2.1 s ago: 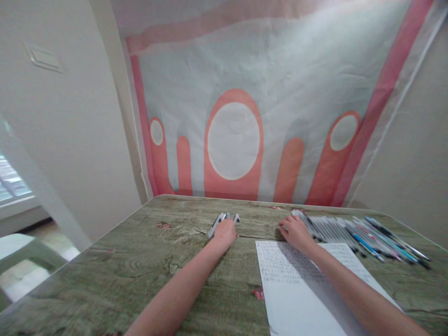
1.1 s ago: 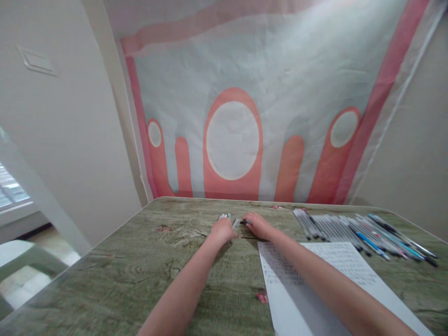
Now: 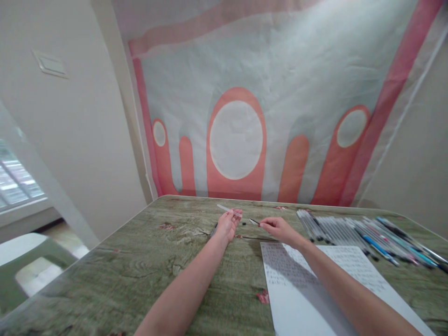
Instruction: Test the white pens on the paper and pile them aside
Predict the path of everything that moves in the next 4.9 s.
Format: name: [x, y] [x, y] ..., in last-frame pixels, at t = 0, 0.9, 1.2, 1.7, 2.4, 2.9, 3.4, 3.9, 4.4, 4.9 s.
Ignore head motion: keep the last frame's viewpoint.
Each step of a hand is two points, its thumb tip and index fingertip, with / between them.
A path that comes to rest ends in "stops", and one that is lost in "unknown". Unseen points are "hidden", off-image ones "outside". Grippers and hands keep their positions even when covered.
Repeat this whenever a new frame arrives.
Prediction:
clear pen with black end: [227, 210] [245, 217] [229, 206] [234, 211] [239, 214] [244, 215] stops
left hand: [233, 211]/[234, 211] [246, 213]/[248, 215] [230, 206]/[232, 205] [235, 211]/[236, 209] [242, 214]/[242, 212] [245, 215]/[245, 214] stops
right hand: [261, 225]/[259, 230] [262, 196]/[253, 203] [245, 222]/[244, 224] [255, 210]/[252, 208] [256, 213]/[254, 211] [258, 212]/[260, 225] [259, 216]/[257, 218] [259, 213]/[258, 218] [259, 216]/[260, 220] [261, 213]/[262, 225]

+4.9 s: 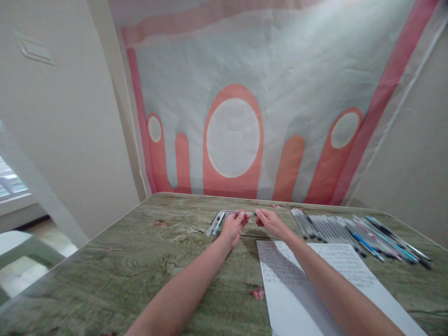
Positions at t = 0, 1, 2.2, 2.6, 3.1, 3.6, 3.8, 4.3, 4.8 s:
clear pen with black end: [243, 214] [243, 213] [268, 201] [299, 206] [333, 267] [329, 268] stops
left hand: [244, 213]/[243, 212] [244, 213]/[243, 212] [278, 254]/[277, 240] [280, 284]/[284, 253] stops
right hand: [257, 211]/[258, 223] [256, 213]/[256, 222] [270, 198]/[261, 198] [291, 204]/[286, 204] [313, 264]/[320, 274] stops

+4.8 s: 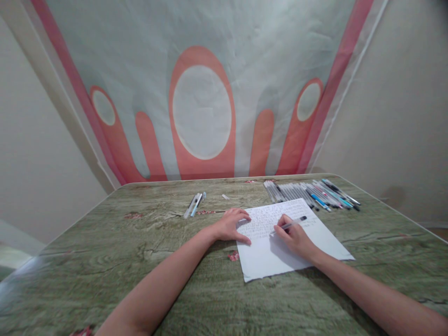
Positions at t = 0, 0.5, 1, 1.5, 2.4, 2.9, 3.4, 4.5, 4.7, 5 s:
clear pen with black end: [288, 226] [289, 226] [289, 225] [289, 225] [282, 206] [262, 195] [262, 196] [254, 197] [251, 198] [251, 198]
left hand: [249, 246]/[254, 223] [250, 247]/[253, 223] [250, 247]/[253, 223] [250, 246]/[253, 223] [249, 248]/[252, 224] [245, 235]/[248, 219] [212, 200]/[212, 199] [231, 200]/[229, 199] stops
right hand: [276, 226]/[280, 231] [276, 228]/[281, 232] [276, 227]/[281, 232] [277, 227]/[281, 231] [267, 205]/[271, 208] [253, 192]/[254, 195] [253, 193]/[254, 196] [248, 198]/[248, 199] stops

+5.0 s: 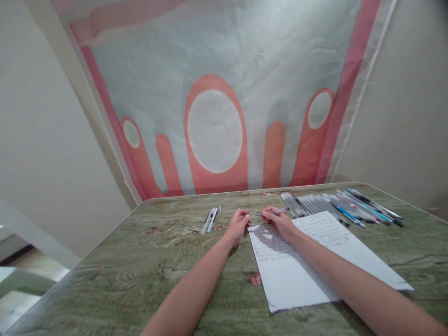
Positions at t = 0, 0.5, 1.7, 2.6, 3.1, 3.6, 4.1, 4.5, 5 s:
clear pen with black end: [270, 212] [270, 212] [277, 201] [277, 207] [265, 212] [255, 214] [256, 214] [257, 214] [258, 210]
left hand: [250, 216]/[249, 215] [251, 216]/[249, 215] [268, 240]/[265, 229] [264, 236]/[263, 229] [241, 216]/[243, 212] [242, 214]/[243, 213] [247, 216]/[248, 214] [248, 217]/[249, 214] [250, 211]/[247, 205]
right hand: [264, 213]/[264, 214] [264, 214]/[264, 215] [273, 202]/[271, 198] [276, 211]/[273, 200] [262, 217]/[258, 210] [268, 213]/[263, 212] [270, 213]/[264, 213] [270, 213]/[265, 214] [269, 207]/[264, 209]

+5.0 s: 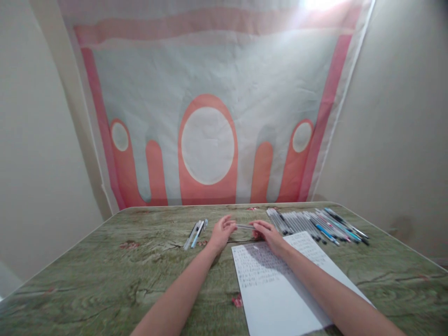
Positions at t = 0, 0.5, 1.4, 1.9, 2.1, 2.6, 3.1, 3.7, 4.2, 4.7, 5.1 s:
clear pen with black end: [245, 226] [266, 216] [264, 217] [264, 217] [264, 217] [264, 217] [264, 217] [264, 217] hidden hidden hidden
white pen with light blue grip: [197, 234] [197, 234] [197, 234] hidden hidden hidden [200, 243] [230, 231] [246, 233] [251, 227] [251, 227]
left hand: [237, 226]/[235, 220] [255, 261]/[251, 244] [254, 262]/[252, 246] [204, 230]/[203, 229] [200, 234]/[199, 230] [201, 240]/[200, 234] [204, 244]/[200, 238] [231, 231]/[231, 234] [246, 242]/[246, 244] [242, 237]/[244, 235] [240, 237]/[243, 236]
right hand: [256, 223]/[251, 225] [264, 225]/[265, 221] [261, 230]/[259, 232] [259, 234]/[257, 235] unknown

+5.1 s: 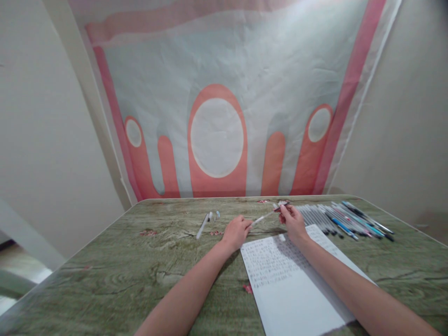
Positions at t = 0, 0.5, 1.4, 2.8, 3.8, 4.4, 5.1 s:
white pen with light blue grip: [262, 218] [262, 220] [264, 223] [261, 227] [257, 225] stops
left hand: [251, 228]/[253, 227] [252, 229]/[253, 229] [231, 216]/[230, 216] [249, 223]/[249, 219] stops
right hand: [283, 207]/[281, 209] [282, 207]/[281, 210] [269, 216]/[268, 220] [261, 230]/[256, 228] [261, 228]/[260, 227] stops

